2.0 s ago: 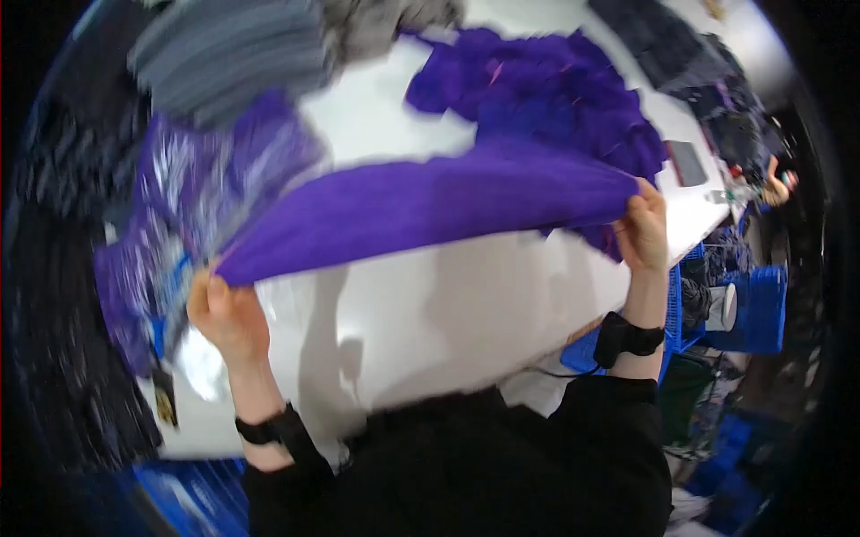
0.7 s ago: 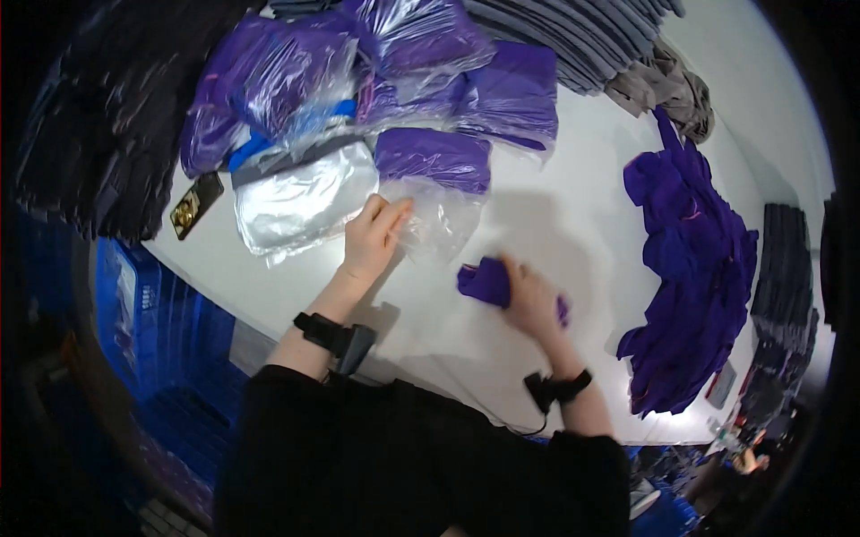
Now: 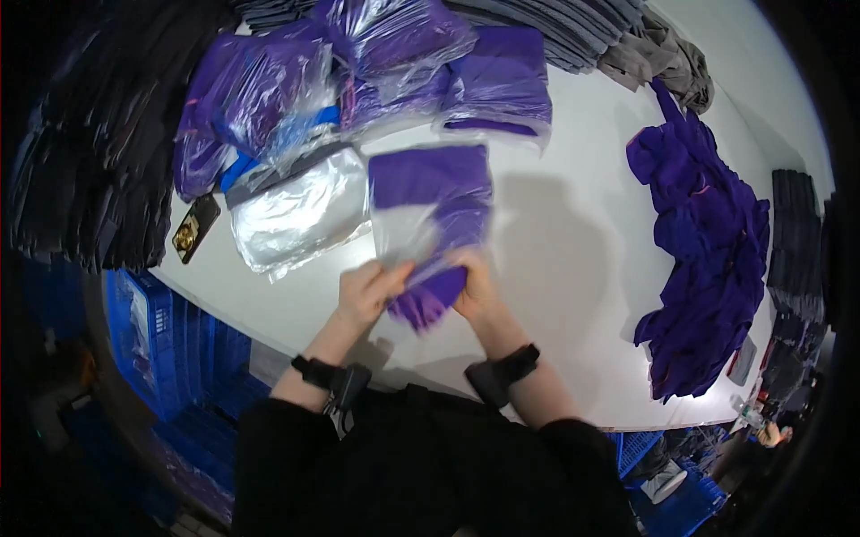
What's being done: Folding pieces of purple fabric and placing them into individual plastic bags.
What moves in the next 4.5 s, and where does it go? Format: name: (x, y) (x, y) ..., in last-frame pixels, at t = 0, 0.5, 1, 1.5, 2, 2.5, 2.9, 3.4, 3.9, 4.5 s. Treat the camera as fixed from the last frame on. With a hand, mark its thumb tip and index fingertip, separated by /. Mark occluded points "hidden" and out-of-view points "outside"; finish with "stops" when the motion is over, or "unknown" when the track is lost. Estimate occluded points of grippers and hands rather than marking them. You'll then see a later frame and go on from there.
purple cloth: hidden (664, 318) (686, 398) (628, 367) (543, 337) (673, 411) (663, 367) (570, 279) (547, 229) (583, 270)
clear plastic bag: (430, 212) (423, 170) stops
left hand: (405, 285)/(415, 272) (362, 238)/(372, 214) (618, 368)/(653, 359) (557, 303)/(569, 330) (519, 269)/(527, 279) (563, 343)/(611, 320) (571, 138)/(555, 160) (462, 279)/(446, 294) (552, 330)/(567, 319) (558, 289)/(560, 258)
right hand: (438, 260)/(427, 248) (622, 315)/(632, 316) (603, 460)/(597, 446) (665, 363)/(653, 335) (565, 377)/(551, 362) (708, 458)/(697, 450) (761, 377)/(751, 364) (601, 387)/(602, 382) (559, 293)/(589, 269) (583, 282)/(583, 266)

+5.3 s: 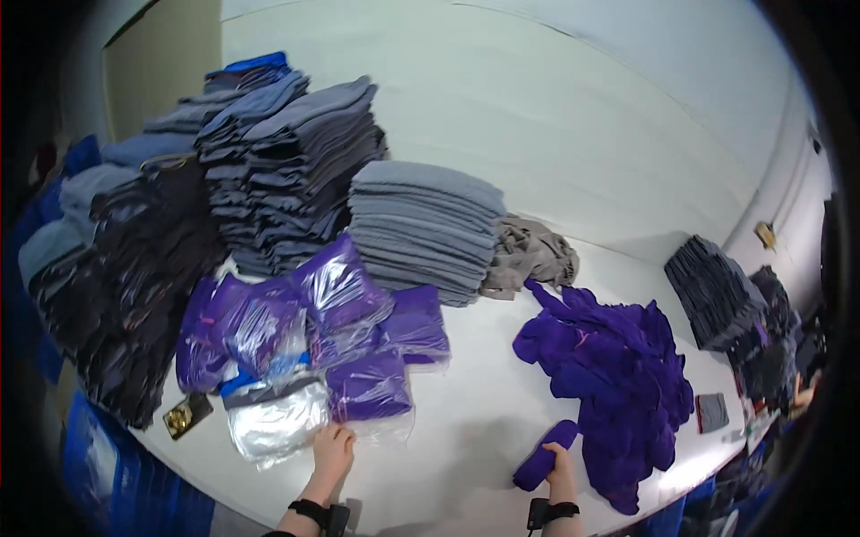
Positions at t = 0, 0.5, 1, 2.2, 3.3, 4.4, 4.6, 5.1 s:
purple cloth: (544, 455) (507, 446) (401, 459) hidden hidden hidden hidden hidden
purple cloth: hidden hidden hidden (611, 480) (621, 474) (545, 429) (526, 455) (575, 484)
clear plastic bag: (370, 396) (375, 397) (381, 409) hidden hidden (389, 360) stops
left hand: (356, 439)/(352, 434) (332, 425)/(331, 423) (367, 463)/(371, 454) (310, 387)/(311, 370) (227, 451)/(209, 444) (491, 456)/(511, 450) (479, 473)/(485, 472) (421, 503)/(434, 482)
right hand: (548, 444)/(550, 438) (503, 445)/(503, 439) (408, 444)/(402, 442) (584, 495)/(611, 490) (631, 469)/(636, 469) (550, 456)/(572, 415) (580, 462)/(595, 424) (614, 486)/(616, 460)

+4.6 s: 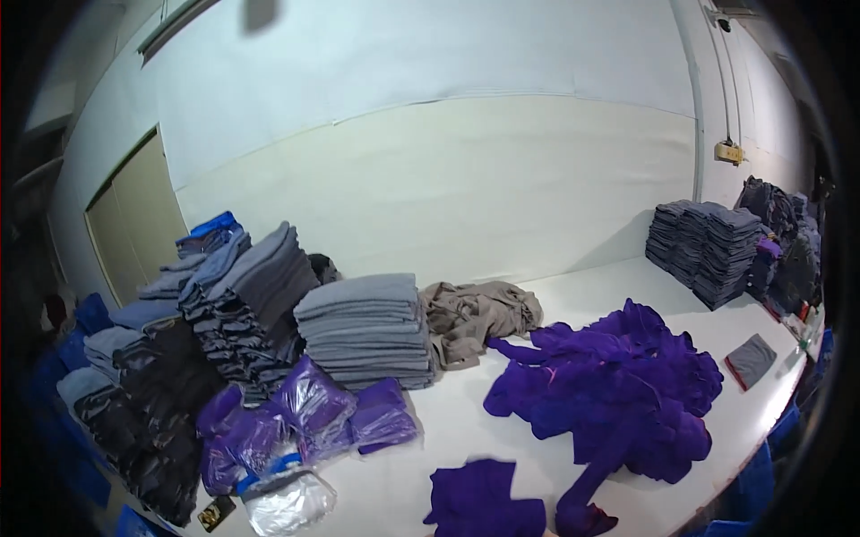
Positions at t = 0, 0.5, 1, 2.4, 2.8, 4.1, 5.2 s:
purple cloth: (484, 503) (528, 524) (428, 450) (436, 509) (455, 522) hidden hidden
purple cloth: (591, 483) (591, 483) (591, 483) (591, 483) (591, 483) (579, 479) (447, 488)
left hand: (448, 527)/(463, 526) outside/(386, 535) (335, 494)/(320, 487) (291, 514)/(281, 505) (370, 495)/(365, 481) (368, 489)/(362, 468) (385, 465)/(384, 463)
right hand: (538, 501)/(544, 459) (584, 516)/(581, 490) (558, 440)/(564, 434) (399, 526)/(405, 505) outside/(412, 514) (550, 513)/(559, 500) (602, 444)/(601, 433)

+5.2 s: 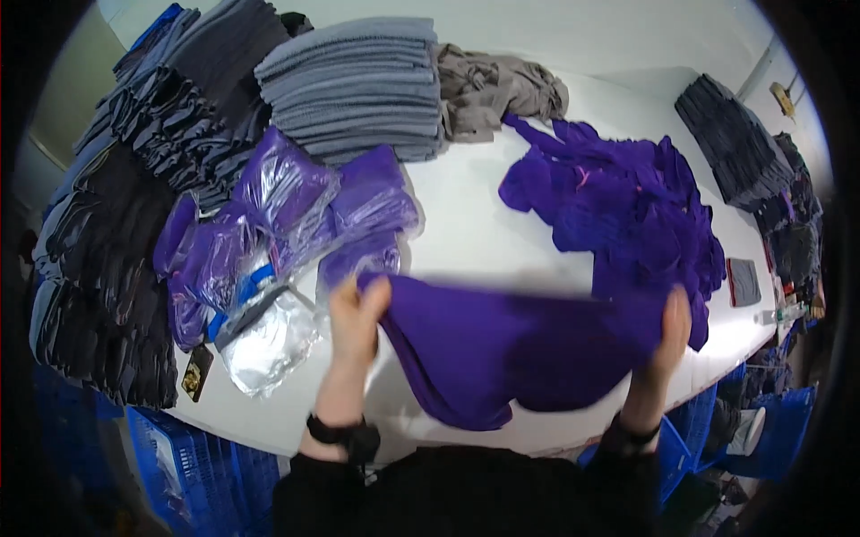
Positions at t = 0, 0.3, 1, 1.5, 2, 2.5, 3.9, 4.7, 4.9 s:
purple cloth: (511, 349) (497, 278) (455, 287) (451, 295) (409, 376) hidden hidden hidden hidden
blue-violet cloth: hidden hidden hidden hidden hidden hidden (543, 327) (504, 371) (529, 404)
clear plastic bag: (360, 268) (360, 268) (360, 268) (360, 268) (350, 310) (331, 286) (342, 297) stops
left hand: (383, 284)/(380, 280) (323, 269)/(330, 269) (488, 336)/(490, 321) (323, 312)/(306, 287) (361, 366)/(359, 343) (347, 334)/(350, 320) (482, 369)/(489, 376) (432, 351)/(449, 344) (380, 359)/(406, 348)
right hand: (658, 296)/(653, 280) (680, 244)/(687, 252) (483, 317)/(499, 280) (430, 290)/(435, 273) (394, 363)/(383, 345) (460, 308)/(462, 290) (554, 382)/(515, 362) (558, 344)/(548, 336) (590, 403)/(579, 383)

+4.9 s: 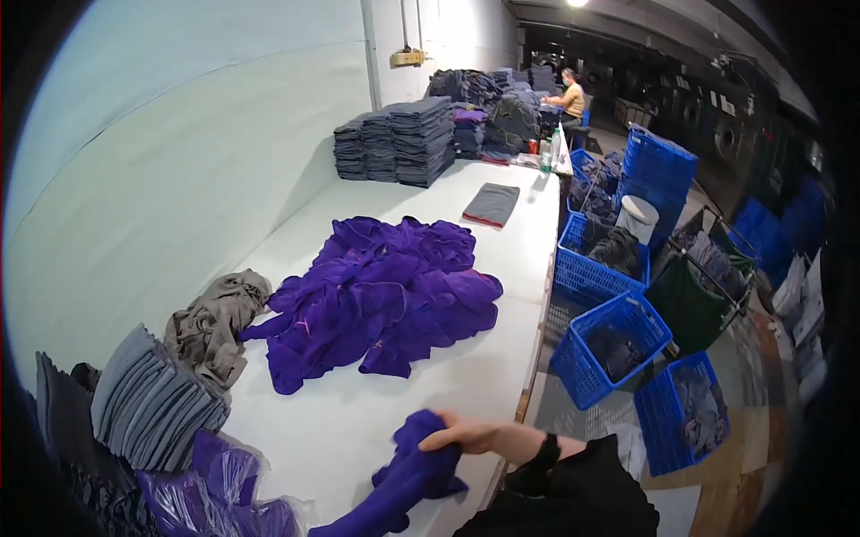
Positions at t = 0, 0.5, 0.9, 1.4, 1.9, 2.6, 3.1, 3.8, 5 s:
blue-violet cloth: (407, 481) (306, 439) (372, 466) (344, 476) (364, 453) (340, 531) hidden hidden hidden
purple cloth: hidden hidden hidden hidden hidden hidden (371, 367) (374, 360) (358, 500)
clear plastic bag: (275, 520) (275, 520) (275, 520) (275, 520) (275, 520) outside hidden hidden hidden
left hand: outside/(321, 524) (249, 533)/(242, 526) (351, 535)/(346, 534) (387, 482)/(375, 477) (373, 474)/(350, 470) outside outside (318, 532)/(289, 515) (325, 528)/(308, 518)
right hand: (419, 447)/(407, 442) (410, 335)/(413, 336) (457, 409)/(461, 409) (398, 477)/(381, 461) (367, 460)/(362, 457) (328, 528)/(323, 529) outside (373, 408)/(371, 402) (395, 475)/(368, 480)

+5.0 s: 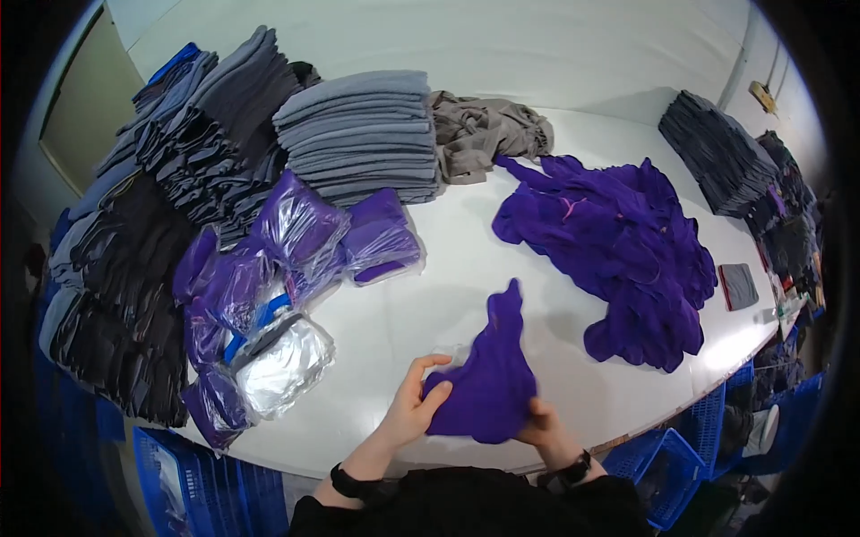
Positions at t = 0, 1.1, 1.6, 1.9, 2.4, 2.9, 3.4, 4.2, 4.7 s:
purple cloth: (486, 383) (467, 350) (444, 346) (432, 336) (428, 336) (444, 353) (436, 369) (443, 382) (469, 368)
clear plastic bag: hidden hidden hidden hidden hidden hidden (290, 361) (334, 362) (448, 347)
left hand: (437, 378)/(434, 355) (384, 353)/(369, 340) (419, 368)/(421, 363) (452, 390)/(452, 366) (411, 361)/(408, 354) (414, 370)/(417, 367) (315, 375)/(283, 354) (380, 388)/(378, 386) (406, 370)/(405, 364)
right hand: (539, 398)/(507, 375) (549, 348)/(551, 342) (472, 373)/(475, 343) (466, 360)/(471, 341) (478, 410)/(474, 401) (589, 465)/(592, 456) (422, 377)/(422, 353) (440, 398)/(433, 378) (455, 374)/(455, 364)

